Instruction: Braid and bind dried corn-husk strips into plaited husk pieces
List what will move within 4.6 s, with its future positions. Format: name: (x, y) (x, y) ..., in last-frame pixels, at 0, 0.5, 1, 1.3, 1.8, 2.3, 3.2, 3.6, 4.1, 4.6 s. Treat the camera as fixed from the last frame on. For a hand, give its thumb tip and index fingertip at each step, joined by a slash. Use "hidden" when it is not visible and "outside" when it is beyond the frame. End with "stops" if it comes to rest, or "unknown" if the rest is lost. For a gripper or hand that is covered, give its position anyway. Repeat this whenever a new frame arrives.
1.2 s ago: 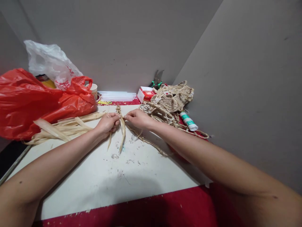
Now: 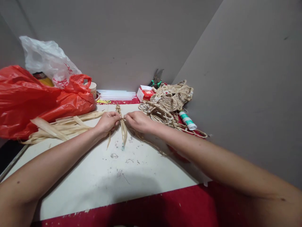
left hand: (123, 117)/(120, 119) (124, 118)/(121, 121) (121, 119)/(119, 119) (119, 116)/(117, 116) (118, 119)/(118, 116) (116, 122)/(119, 123) (123, 137)/(122, 137) (120, 116)/(119, 119) (120, 122)/(120, 125) (119, 122)/(115, 124)
right hand: (125, 118)/(127, 124) (124, 119)/(125, 124) (115, 123)/(120, 124) (119, 106)/(120, 114) (115, 116)/(120, 122) (118, 120)/(121, 123) (117, 123)/(119, 124) (119, 120)/(122, 122) (119, 122)/(121, 125) (120, 123)/(122, 127)

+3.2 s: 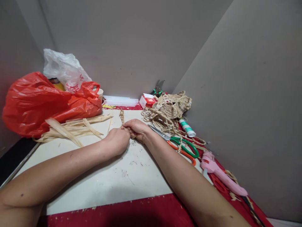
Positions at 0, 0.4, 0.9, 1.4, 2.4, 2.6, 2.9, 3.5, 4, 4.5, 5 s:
left hand: (128, 139)/(127, 139) (127, 120)/(125, 123) (126, 125)/(126, 128) (125, 125)/(122, 127) (126, 122)/(124, 125) (127, 123)/(124, 126) (127, 127)/(127, 130) (125, 134)/(124, 135) (123, 120)/(122, 125) (126, 126)/(123, 130) (125, 127)/(121, 129)
right hand: (123, 126)/(125, 127) (125, 124)/(128, 125) (125, 125)/(127, 128) (126, 126)/(127, 131) (128, 115)/(132, 122) (123, 120)/(127, 128) (123, 125)/(129, 130) (124, 126)/(131, 127) (124, 125)/(127, 127) (125, 129)/(126, 133) (126, 130)/(125, 135)

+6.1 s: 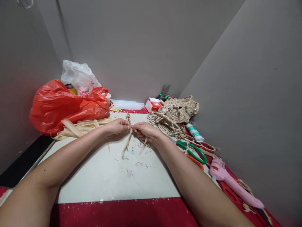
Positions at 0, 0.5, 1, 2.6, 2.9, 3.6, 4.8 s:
dried corn-husk strip: hidden hidden hidden (99, 127) (132, 109) (155, 139) (146, 143)
left hand: (133, 129)/(130, 132) (132, 137)/(130, 140) (132, 125)/(131, 130) unknown
right hand: (130, 127)/(137, 131) (129, 130)/(138, 130) (132, 128)/(133, 130) (94, 120)/(97, 124) (124, 100)/(125, 101) (142, 124)/(141, 123) (139, 130)/(141, 134)

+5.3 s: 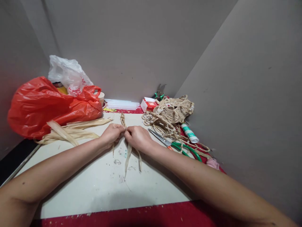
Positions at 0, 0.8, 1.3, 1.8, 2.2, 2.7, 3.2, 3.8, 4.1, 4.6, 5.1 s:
left hand: (128, 129)/(124, 134) (125, 128)/(124, 129) (125, 130)/(123, 129) (124, 131)/(124, 129) (126, 135)/(126, 135) (127, 136)/(126, 136) (129, 137)/(127, 137) (123, 139)/(118, 139) (123, 147)/(119, 149) (118, 144)/(116, 144) (117, 146)/(114, 148)
right hand: (126, 132)/(126, 137) (125, 122)/(128, 128) (120, 127)/(128, 134) (125, 131)/(130, 134) (123, 133)/(127, 135) (124, 134)/(130, 135) (125, 135)/(128, 136) (128, 133)/(130, 135) stops

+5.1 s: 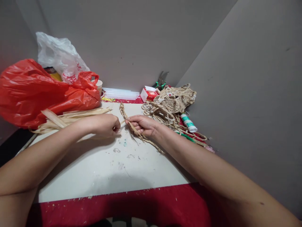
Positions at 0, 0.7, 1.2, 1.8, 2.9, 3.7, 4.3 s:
left hand: (116, 135)/(113, 137) (126, 124)/(122, 120) (123, 123)/(121, 119) (124, 122)/(123, 125) (126, 124)/(122, 125) (127, 121)/(123, 121) (125, 120)/(123, 121)
right hand: (127, 122)/(128, 123) (126, 121)/(129, 123) (125, 122)/(125, 125) (126, 122)/(128, 123) (128, 126)/(131, 129) (125, 131)/(125, 132) (124, 117)/(124, 124)

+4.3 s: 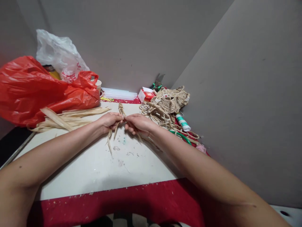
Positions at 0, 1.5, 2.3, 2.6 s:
left hand: (125, 119)/(122, 119) (125, 121)/(123, 123) (123, 123)/(124, 127) (126, 124)/(123, 127)
right hand: (124, 116)/(124, 122) (125, 124)/(128, 124) (124, 124)/(126, 127) (125, 124)/(125, 129)

